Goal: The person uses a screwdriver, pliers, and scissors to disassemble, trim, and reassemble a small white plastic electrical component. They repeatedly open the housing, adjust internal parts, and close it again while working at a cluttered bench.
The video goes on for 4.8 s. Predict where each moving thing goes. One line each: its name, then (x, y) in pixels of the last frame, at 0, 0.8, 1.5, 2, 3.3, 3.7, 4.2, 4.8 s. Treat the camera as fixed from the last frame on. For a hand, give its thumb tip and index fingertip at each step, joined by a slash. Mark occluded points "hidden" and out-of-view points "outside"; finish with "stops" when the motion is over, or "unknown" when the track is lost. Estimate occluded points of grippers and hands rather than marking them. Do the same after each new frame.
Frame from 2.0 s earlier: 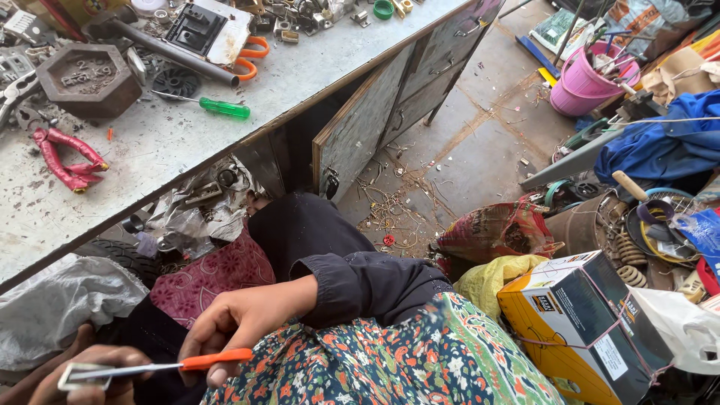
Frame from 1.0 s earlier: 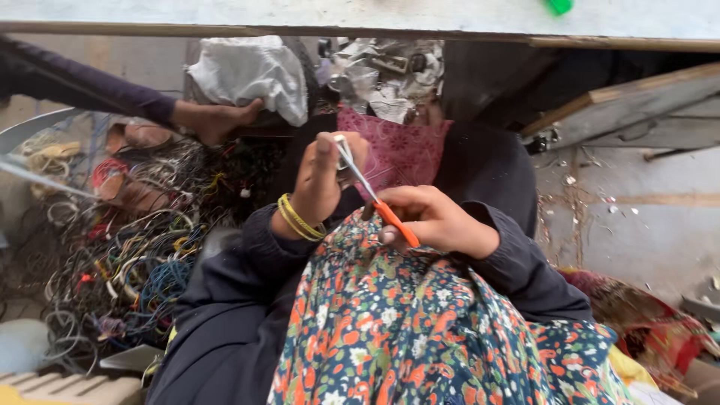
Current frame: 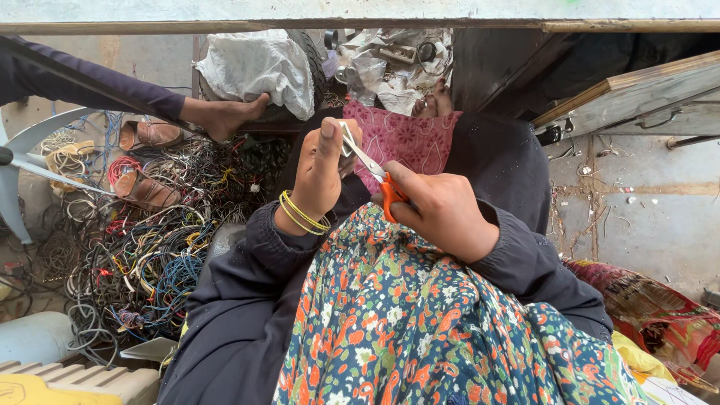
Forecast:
orange-handled scissors: (381, 179) (348, 187) (411, 204) (379, 194) (446, 186) (433, 188) (388, 181) (414, 228)
small white plastic electrical component: (345, 139) (298, 136) (273, 134) (284, 138) hidden hidden hidden hidden
left hand: (323, 121)/(348, 162) (296, 116)/(298, 122) (290, 111)/(290, 121) (302, 104)/(305, 118) (370, 109)/(389, 103) (420, 160)/(432, 171) (393, 139)/(401, 160) (430, 207)/(423, 206)
right hand: (390, 205)/(385, 166) (363, 220)/(342, 205) (428, 232)/(411, 244) (394, 230)/(380, 196) (475, 215)/(433, 215) (457, 219)/(410, 206) (438, 207)/(430, 187) (436, 223)/(419, 219)

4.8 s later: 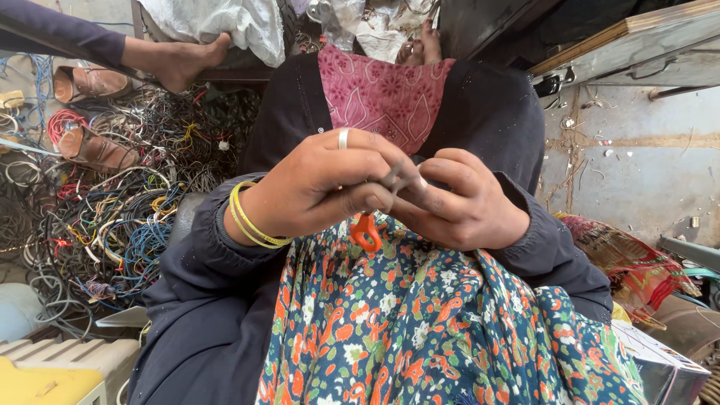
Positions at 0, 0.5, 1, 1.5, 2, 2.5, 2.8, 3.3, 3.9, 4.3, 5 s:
orange-handled scissors: (369, 220) (350, 187) (368, 225) (371, 208) (372, 231) (365, 200) (359, 136) (376, 144) (396, 143) (383, 152) (397, 137)
left hand: (387, 198)/(381, 194) (352, 163)/(353, 178) (388, 220)/(396, 209) (384, 193)/(376, 193) (388, 233)/(391, 216) (366, 181)/(362, 187) (365, 109)/(364, 113) (382, 120)/(378, 119) (340, 83)/(335, 52) (312, 56)/(358, 29) (337, 77)/(345, 44)
right hand: (400, 204)/(380, 202) (398, 197)/(376, 199) (412, 216)/(397, 221) (408, 205)/(387, 212) (409, 226)/(394, 223) (401, 226)/(393, 222) (408, 180)/(405, 170) (385, 172)/(392, 118) (385, 183)/(382, 138) (390, 183)/(387, 140) (404, 170)/(403, 126)

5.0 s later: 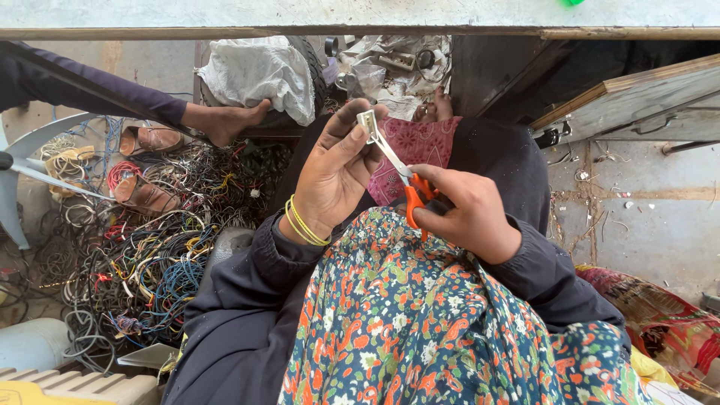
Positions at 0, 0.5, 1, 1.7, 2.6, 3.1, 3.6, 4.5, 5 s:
orange-handled scissors: (407, 178) (419, 170) (418, 172) (419, 186) (418, 187) (421, 185) (420, 178) (413, 177) (414, 172)
small white plastic electrical component: (368, 125) (371, 135) (369, 140) (374, 138) (372, 145) (368, 143) (371, 138) (391, 148) (398, 155)
left hand: (357, 129)/(363, 105) (362, 139)/(362, 119) (373, 153)/(361, 124) (372, 145)/(373, 120) (356, 145)/(378, 126) (349, 133)/(376, 129) (363, 139)/(374, 118) (384, 162)/(385, 142) (397, 173)/(395, 149)
right hand: (414, 206)/(411, 168) (425, 191)/(424, 150) (421, 195)/(425, 153) (429, 213)/(422, 178) (434, 217)/(420, 176) (433, 213)/(425, 175) (429, 206)/(426, 169) (415, 206)/(419, 164) (396, 208)/(419, 151)

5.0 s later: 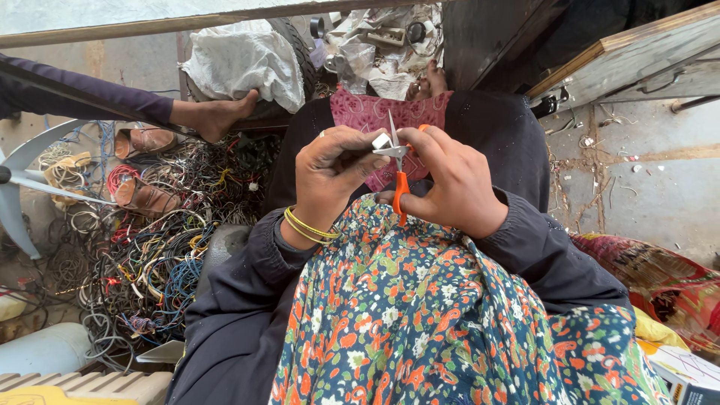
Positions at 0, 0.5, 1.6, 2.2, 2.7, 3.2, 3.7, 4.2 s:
orange-handled scissors: (399, 159) (402, 159) (406, 159) (410, 159) (408, 163) (409, 160) (411, 168) (407, 155)
small white plastic electrical component: (381, 142) (381, 142) (388, 147) (395, 151) (402, 159) (397, 153) (402, 164) (397, 145)
left hand: (382, 161)/(377, 136) (383, 161)/(376, 137) (388, 167)/(384, 141) (392, 170)/(391, 149) (396, 171)/(395, 156) (395, 170)/(392, 149) (399, 180)/(397, 161) (393, 160)/(395, 137)
right hand: (384, 197)/(402, 136) (393, 175)/(404, 146) (395, 168)/(405, 146) (400, 172)/(411, 148) (393, 186)/(408, 138) (400, 172)/(409, 145) (394, 182)/(410, 151) (404, 177)/(408, 134)

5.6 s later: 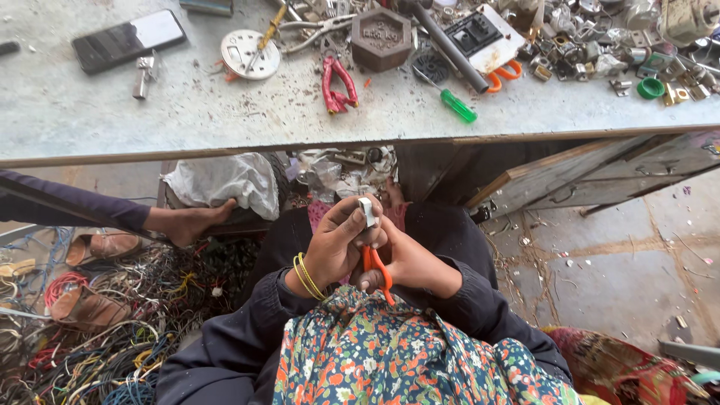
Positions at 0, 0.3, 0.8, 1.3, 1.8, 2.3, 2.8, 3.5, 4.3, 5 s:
orange-handled scissors: (370, 253) (373, 248) (351, 276) (334, 200) (320, 137) (308, 81) stops
small white plastic electrical component: (367, 211) (383, 212) (368, 236) (331, 17) outside outside outside outside outside outside
silver needle-nose pliers: (317, 29) (317, 29) (317, 29) (317, 29) (317, 29) outside outside outside outside outside
hammer with dark metal handle: (446, 46) (446, 46) (446, 46) (446, 46) (446, 46) (446, 46) (446, 46) (446, 46) outside outside
left hand: (355, 210)/(373, 212) (370, 213)/(391, 217) (360, 233)/(377, 249) (331, 34)/(322, 26) (407, 2)/outside (347, 27)/(330, 1) outside outside (353, 13)/outside (370, 14)/(376, 1)
right hand: (363, 286)/(354, 215) (370, 281)/(360, 217) (364, 290)/(362, 212) (423, 199)/(438, 152) (423, 34)/outside outside outside (429, 3)/outside outside (473, 19)/outside

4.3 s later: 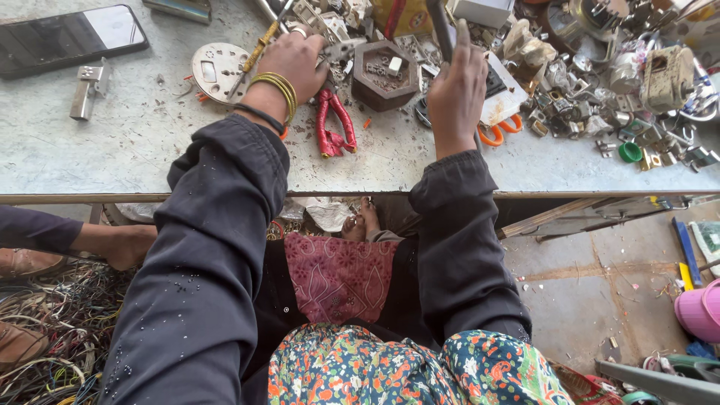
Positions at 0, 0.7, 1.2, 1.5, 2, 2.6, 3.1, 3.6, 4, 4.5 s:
small white plastic electrical component: (395, 64) (395, 64) (395, 64) (395, 64) (395, 64) (395, 64) (395, 64) (395, 64) (369, 83) (370, 53)
silver needle-nose pliers: (332, 53) (340, 63) (345, 58) (342, 56) (320, 55) (318, 61) (317, 60) (322, 60) (324, 54) (322, 45)
hammer with dark metal handle: (447, 45) (417, 69) (412, 79) (411, 78) (428, 73) (457, 67) (471, 61) (449, 102) hidden hidden
left hand: (324, 62)/(319, 47) (344, 69)/(350, 57) (342, 65)/(343, 55) (340, 65)/(341, 54) (316, 59)/(312, 52) (317, 62)/(312, 53) (313, 61)/(311, 53) (317, 65)/(308, 56) (329, 59)/(324, 46) (330, 45)/(326, 37)
right hand: (448, 65)/(469, 20) (442, 90)/(444, 56) (428, 98)/(429, 85) (430, 99)/(433, 73) (447, 104)/(444, 97) (467, 97)/(479, 72) (470, 90)/(482, 66) (441, 85)/(445, 61) (385, 85)/(386, 75) (384, 66)/(391, 63)

